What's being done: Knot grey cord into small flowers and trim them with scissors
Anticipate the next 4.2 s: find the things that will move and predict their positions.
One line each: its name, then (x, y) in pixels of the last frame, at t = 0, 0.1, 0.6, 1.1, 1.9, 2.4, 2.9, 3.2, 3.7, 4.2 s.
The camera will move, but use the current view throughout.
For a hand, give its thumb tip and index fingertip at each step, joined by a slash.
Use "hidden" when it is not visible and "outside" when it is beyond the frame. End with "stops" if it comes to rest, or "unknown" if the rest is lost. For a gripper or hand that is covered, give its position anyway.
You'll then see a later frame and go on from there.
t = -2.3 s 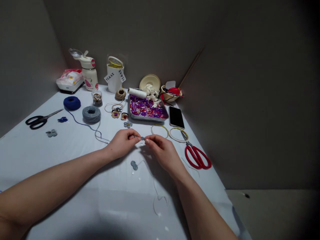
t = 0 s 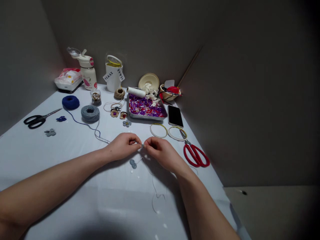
small grey cord knot: (142, 146) (142, 147) (141, 135) (142, 135) (142, 138) (142, 143) (141, 147) (142, 141) (141, 134) (142, 135)
left hand: (140, 146)/(142, 148) (140, 146)/(142, 149) (141, 135)/(140, 136) (141, 135)/(140, 137) (140, 139)/(140, 141) (139, 143)/(140, 145) (138, 147)/(141, 149) (138, 142)/(140, 144) (140, 135)/(140, 135) (141, 136)/(140, 137)
right hand: (145, 146)/(145, 150) (144, 147)/(145, 151) (141, 136)/(140, 137) (142, 135)/(142, 136) (144, 138)/(144, 141) (145, 143)/(145, 146) (145, 148)/(144, 151) (145, 140)/(142, 143) (141, 137)/(140, 136) (142, 135)/(142, 137)

